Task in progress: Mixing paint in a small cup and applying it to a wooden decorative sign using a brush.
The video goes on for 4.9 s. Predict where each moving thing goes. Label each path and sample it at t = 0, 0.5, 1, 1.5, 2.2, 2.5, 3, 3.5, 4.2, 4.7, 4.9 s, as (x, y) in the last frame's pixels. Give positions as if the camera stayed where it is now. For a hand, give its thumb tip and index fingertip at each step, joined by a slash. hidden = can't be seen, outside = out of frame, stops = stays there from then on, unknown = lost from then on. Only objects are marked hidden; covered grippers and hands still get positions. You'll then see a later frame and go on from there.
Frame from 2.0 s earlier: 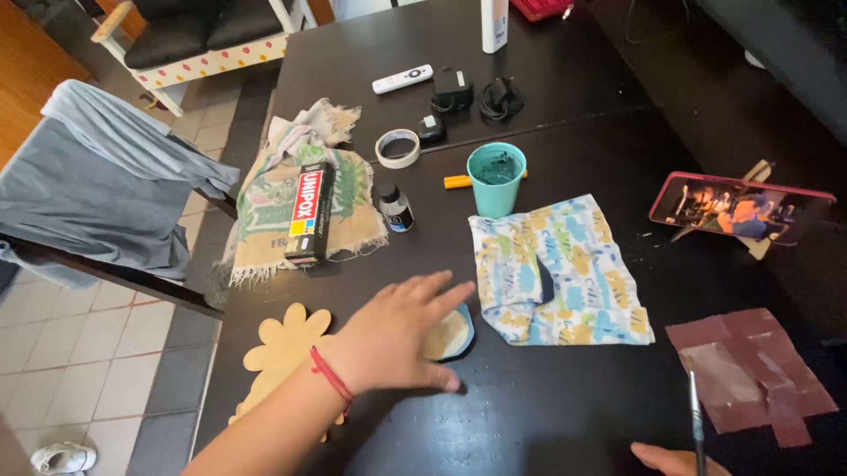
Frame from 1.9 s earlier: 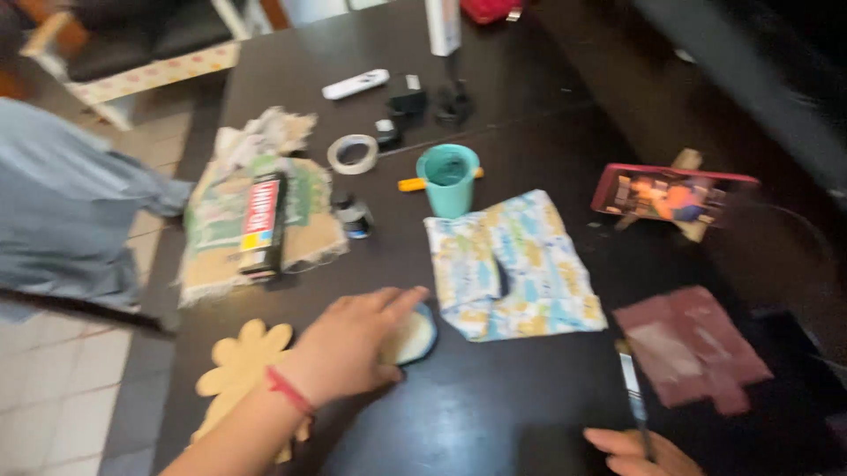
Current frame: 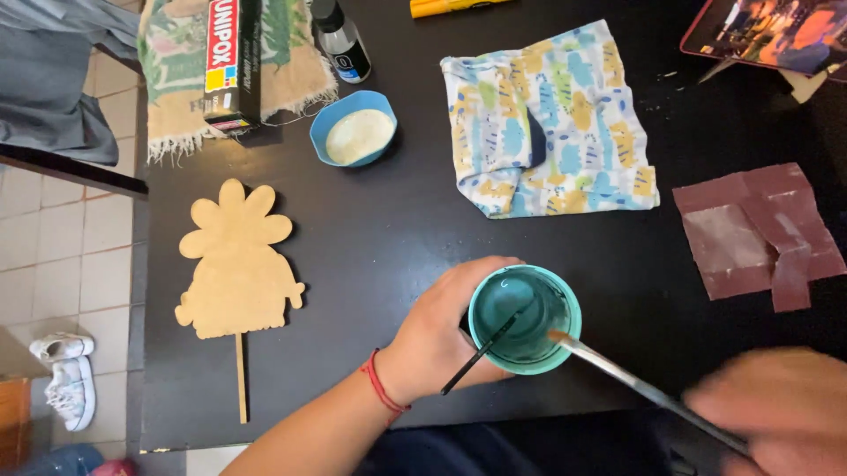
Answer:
long flat paintbrush with silver ferrule: (655, 395) (585, 330) (595, 348) (610, 340) (572, 360) (575, 360) (567, 338) (551, 375) (627, 375) (605, 374) (611, 370)
thin black paintbrush: (482, 352) (472, 345) (480, 344) (485, 363) (530, 290) (540, 302) (571, 277) (569, 278) (566, 278) (572, 284) (577, 282)
left hand: (530, 364)/(514, 269) (531, 370)/(521, 276) (528, 366)/(521, 273) (528, 369)/(523, 275) (522, 371)/(520, 277) (520, 368)/(522, 279) (520, 371)/(524, 279) (525, 371)/(522, 282) (530, 371)/(529, 282) stops
right hand: (730, 452)/(724, 453) (547, 316)/(550, 321) (554, 333)/(565, 350) (575, 340)/(561, 340) (552, 354)/(531, 353) (545, 358)/(529, 362) (532, 347)/(522, 346) (520, 361)/(520, 379) (622, 406)/(653, 376) (592, 377)/(598, 365) (652, 442)/(609, 389)

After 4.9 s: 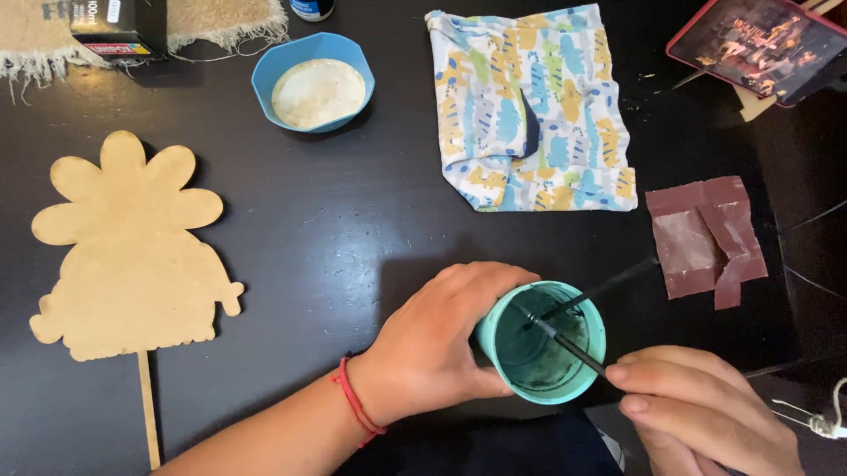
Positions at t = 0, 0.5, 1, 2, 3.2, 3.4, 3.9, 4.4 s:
teal plastic cup: (543, 341) (541, 337) (541, 342) (541, 340) (508, 319) (513, 327) (528, 335) (535, 334)
long flat paintbrush with silver ferrule: (622, 383) (632, 389) (631, 405) (700, 395) (541, 393) (556, 369) (617, 436) (630, 439)
thin black paintbrush: (593, 291) (593, 289) (588, 292) (583, 289) (572, 266) (570, 269) (565, 289) (572, 289)
right hand: (672, 461)/(619, 404) (609, 411)/(637, 376) (560, 379)/(578, 361) (716, 397)/(723, 398) (531, 373)/(560, 415) (525, 354)/(567, 390) (567, 440)/(587, 433) (606, 446)/(618, 434)

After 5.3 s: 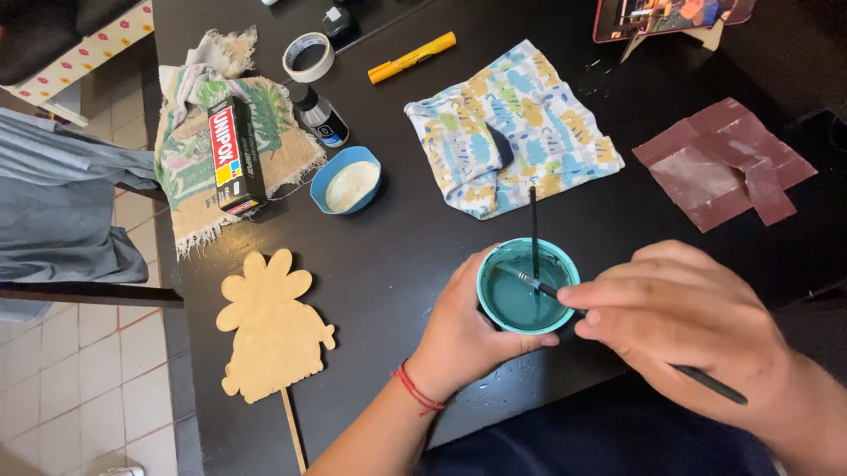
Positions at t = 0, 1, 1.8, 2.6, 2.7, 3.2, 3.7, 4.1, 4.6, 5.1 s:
long flat paintbrush with silver ferrule: (622, 331) (570, 301) (544, 308) (548, 305) (553, 293) (619, 327) (652, 325) (643, 339) (634, 343) (628, 352)
thin black paintbrush: (535, 243) (535, 239) (537, 225) (545, 227) (546, 228) (551, 245) stops
right hand: (590, 330)/(585, 330) (541, 295)/(561, 314) (527, 319)/(537, 329) (516, 315)/(535, 327) (519, 298)/(535, 314) (571, 317)/(605, 318) (617, 315)/(630, 320) (618, 332)/(621, 344) (599, 326)/(624, 339) (596, 330)/(630, 364)

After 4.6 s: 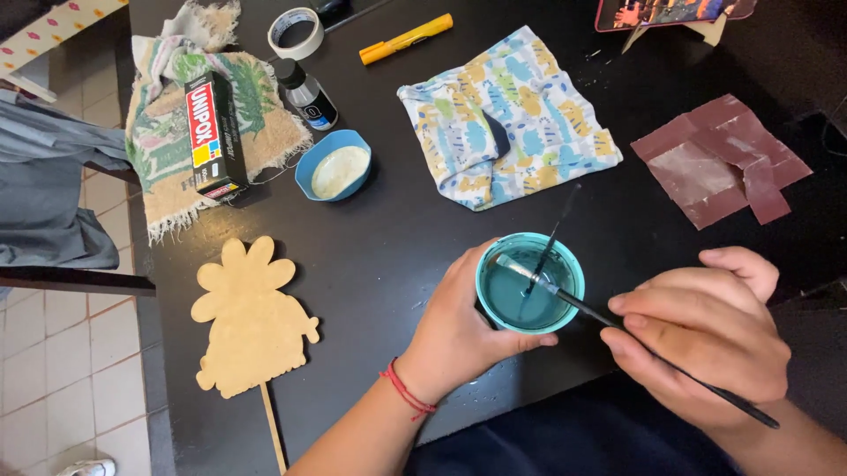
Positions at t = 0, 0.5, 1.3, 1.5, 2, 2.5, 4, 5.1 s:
long flat paintbrush with silver ferrule: (635, 340) (630, 349) (604, 326) (599, 318) (630, 352) (633, 356) (571, 310) (630, 352)
right hand: (599, 321)/(625, 336) (598, 326)/(630, 361) (580, 317)/(563, 302) (574, 301)/(556, 305) (583, 341)/(611, 346) (614, 361)/(610, 349) (535, 302)/(550, 304) (593, 350)/(630, 345)

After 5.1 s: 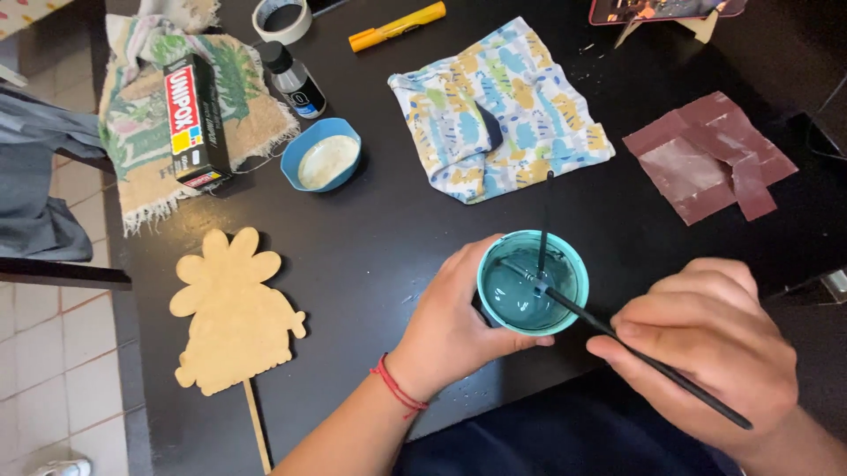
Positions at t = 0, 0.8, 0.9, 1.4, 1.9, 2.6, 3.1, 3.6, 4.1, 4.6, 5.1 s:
long flat paintbrush with silver ferrule: (622, 342) (638, 339) (637, 343) (631, 344) (631, 349) (638, 345) (598, 306) (578, 281) (571, 305) (653, 340) (660, 333)
right hand: (585, 341)/(622, 335) (605, 342)/(649, 341) (605, 344)/(650, 346) (599, 353)/(630, 341) (621, 367)/(609, 370) (634, 372)/(611, 375) (559, 301)/(559, 296) (550, 271)/(554, 284) (540, 301)/(538, 294) (622, 335)/(628, 327) (662, 337)/(658, 344)

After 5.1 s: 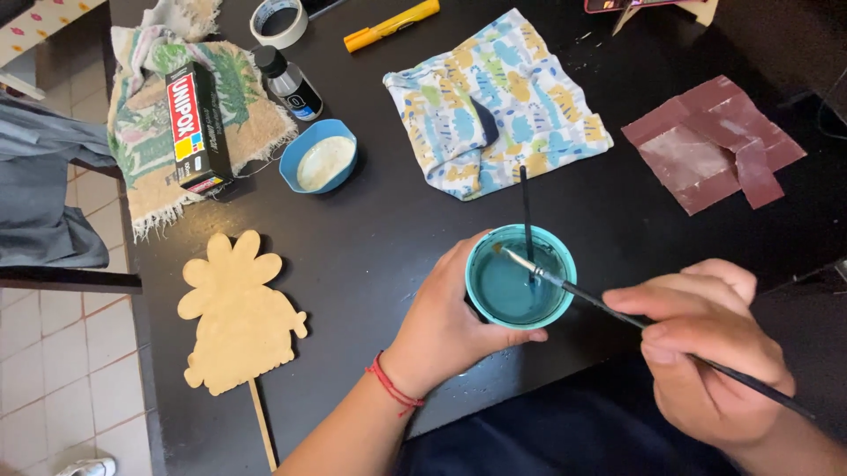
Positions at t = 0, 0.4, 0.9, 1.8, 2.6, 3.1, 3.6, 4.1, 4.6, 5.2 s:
long flat paintbrush with silver ferrule: (652, 331) (641, 343) (631, 358) (615, 329) (644, 338) (647, 309) (624, 328) (616, 334) (638, 342) (637, 325)
thin black paintbrush: (527, 225) (523, 233) (510, 224) stops
right hand: (655, 334)/(651, 342) (624, 351)/(621, 327) (611, 360)/(614, 353) (616, 337)/(606, 352) (597, 314)/(613, 320) (614, 346)/(589, 290) (579, 327)/(569, 312) (584, 324)/(567, 321) (581, 347)/(581, 307) (573, 317)/(584, 289)

